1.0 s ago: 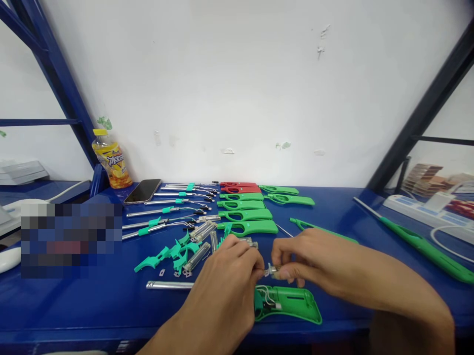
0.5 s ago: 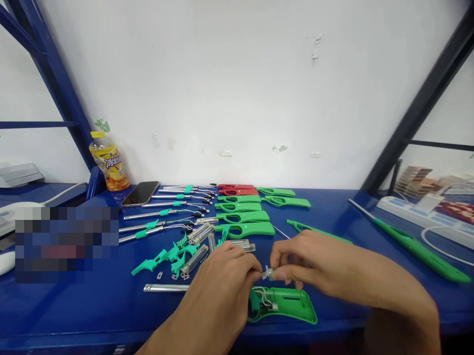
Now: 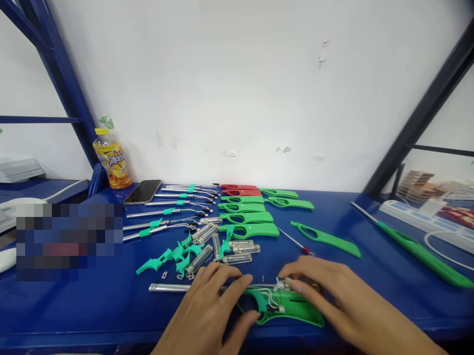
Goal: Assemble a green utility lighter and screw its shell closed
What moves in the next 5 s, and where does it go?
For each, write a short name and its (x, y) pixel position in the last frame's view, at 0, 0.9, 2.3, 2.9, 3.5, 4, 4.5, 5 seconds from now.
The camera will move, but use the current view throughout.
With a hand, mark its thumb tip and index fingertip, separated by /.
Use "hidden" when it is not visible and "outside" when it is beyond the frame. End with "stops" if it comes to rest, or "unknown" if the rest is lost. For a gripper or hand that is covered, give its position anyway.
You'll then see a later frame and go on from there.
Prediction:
clear fuel tank: (290, 285) (295, 287) (290, 298) stops
left hand: (245, 306)/(256, 279) (254, 306)/(262, 289) (253, 315)/(265, 297) (254, 314)/(267, 299) (254, 314)/(266, 300) (255, 312)/(267, 302) stops
right hand: (289, 282)/(279, 284) (289, 291)/(280, 286) (289, 303)/(269, 295) (293, 298)/(269, 291) (293, 303)/(271, 299) (302, 305)/(269, 295) (301, 306)/(269, 296) (293, 302)/(269, 292)

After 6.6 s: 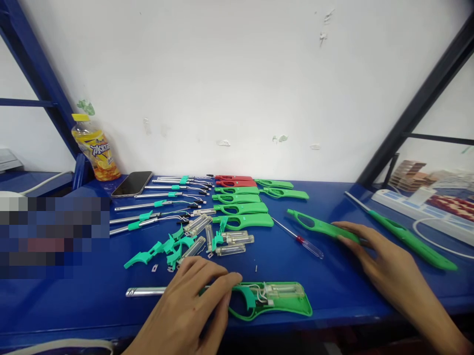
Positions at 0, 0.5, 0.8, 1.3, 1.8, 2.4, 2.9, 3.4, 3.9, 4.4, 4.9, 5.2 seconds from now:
green shell cover half: (323, 227) (323, 227) (312, 236) (263, 295) (264, 296) (264, 295) (264, 296) (264, 297) (264, 297) (271, 296) (273, 305) (274, 304)
left hand: (218, 289)/(243, 278) (219, 292)/(244, 279) (209, 281)/(235, 265) (206, 286)/(233, 272) (207, 290)/(232, 276) (204, 286)/(232, 277) (205, 288)/(235, 278) (195, 302)/(226, 278) (190, 288)/(210, 290) (209, 290)/(221, 282) (196, 312)/(229, 289) (225, 340)/(234, 287)
right hand: (342, 237)/(335, 226) (343, 237)/(334, 228) (338, 252)/(327, 235) (296, 301)/(277, 286) (295, 309)/(279, 292) (294, 313)/(278, 294) (292, 311)/(273, 290) (287, 317)/(274, 290) (283, 314)/(272, 295) (281, 308)/(268, 276) (278, 331)/(267, 296) (274, 329)/(268, 308)

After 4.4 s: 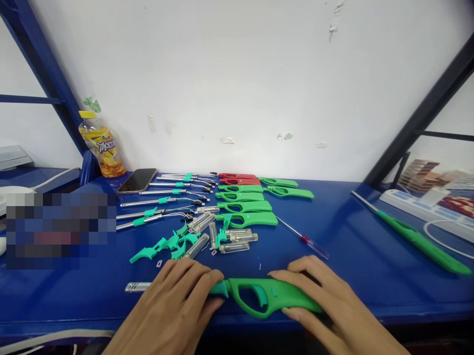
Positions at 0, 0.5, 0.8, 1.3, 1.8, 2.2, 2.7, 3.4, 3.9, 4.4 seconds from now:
green utility lighter body with metal barrel: (250, 297) (250, 302) (250, 302) (250, 305) (249, 301) (249, 310) (248, 298) (248, 296) (247, 296) (237, 294)
green shell cover half: (276, 295) (278, 304) (280, 302) (283, 303) (279, 303) (276, 312) (277, 302) (274, 297) (273, 298) (261, 303)
left hand: (213, 287)/(225, 279) (201, 308)/(233, 286) (229, 336)/(238, 284) (225, 319)/(242, 286) (240, 309)/(247, 281) (228, 304)/(241, 296) (226, 296)/(240, 275) (227, 296)/(245, 276) (233, 303)/(246, 290) (199, 290)/(242, 274)
right hand: (285, 307)/(272, 274) (283, 330)/(271, 294) (278, 327)/(272, 306) (277, 325)/(285, 324) (269, 319)/(268, 303) (275, 332)/(263, 298) (282, 317)/(268, 290) (276, 301)/(268, 288) (302, 278)/(283, 274) (292, 271)/(278, 259)

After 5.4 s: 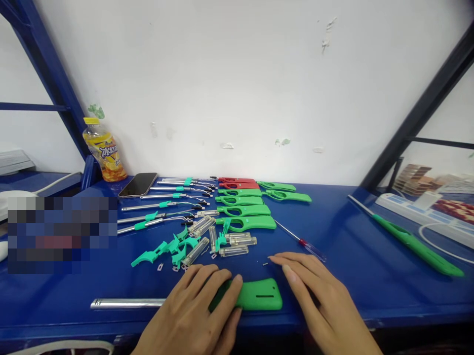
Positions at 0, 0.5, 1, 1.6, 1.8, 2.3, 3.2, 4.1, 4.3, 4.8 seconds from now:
tiny metal screw: (265, 264) (267, 261) (270, 257) (271, 261) (277, 273) (274, 277) (270, 277) (270, 279) stops
left hand: (233, 302)/(244, 278) (232, 300)/(242, 278) (234, 302)/(257, 286) (231, 300)/(257, 285) (226, 298)/(254, 281) (218, 298)/(254, 281) (224, 302)/(254, 282) stops
right hand: (288, 273)/(270, 259) (264, 255)/(263, 264) (275, 260)/(273, 263) (278, 264)/(272, 266) (276, 268)/(280, 278) (271, 272)/(278, 283) (268, 272)/(276, 284) (269, 274)/(274, 287) (274, 278)/(277, 293) (279, 275)/(284, 306)

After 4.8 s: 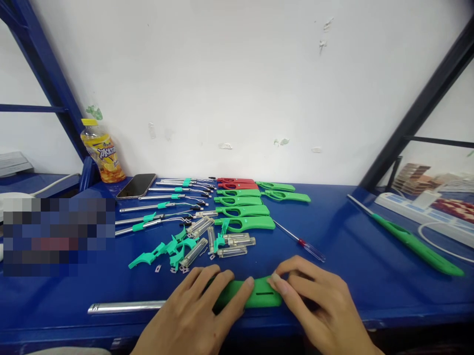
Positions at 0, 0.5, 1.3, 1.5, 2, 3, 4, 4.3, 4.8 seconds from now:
red-handled screwdriver: (300, 242) (300, 242) (333, 257) (343, 262) (298, 257) stops
left hand: (223, 306)/(252, 283) (228, 310)/(252, 286) (247, 324)/(252, 283) (243, 317)/(251, 282) (246, 321)/(252, 281) (239, 316)/(253, 283) (233, 311)/(252, 283) (237, 313)/(253, 283) (234, 308)/(254, 282)
right hand: (277, 276)/(282, 307) (281, 272)/(270, 275) unknown

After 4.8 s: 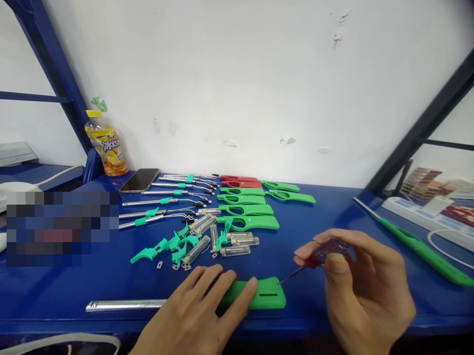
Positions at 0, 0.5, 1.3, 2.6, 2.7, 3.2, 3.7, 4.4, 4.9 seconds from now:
red-handled screwdriver: (310, 261) (302, 264) (300, 261) (304, 264) (303, 265) (307, 263) (300, 263) (302, 261) (299, 264)
left hand: (237, 309)/(257, 283) (236, 311)/(255, 284) (238, 317)/(257, 286) (234, 308)/(254, 283) (232, 306)/(254, 282) (233, 309)/(253, 283) (222, 303)/(253, 284) (218, 302)/(254, 284) (217, 304)/(254, 284)
right hand: (327, 250)/(338, 236) (315, 257)/(324, 238) (293, 261)/(317, 237) (313, 258)/(314, 236) (312, 255)/(311, 232) (303, 257)/(317, 240) (299, 261)/(313, 237) (310, 258)/(316, 230) (303, 258)/(312, 236)

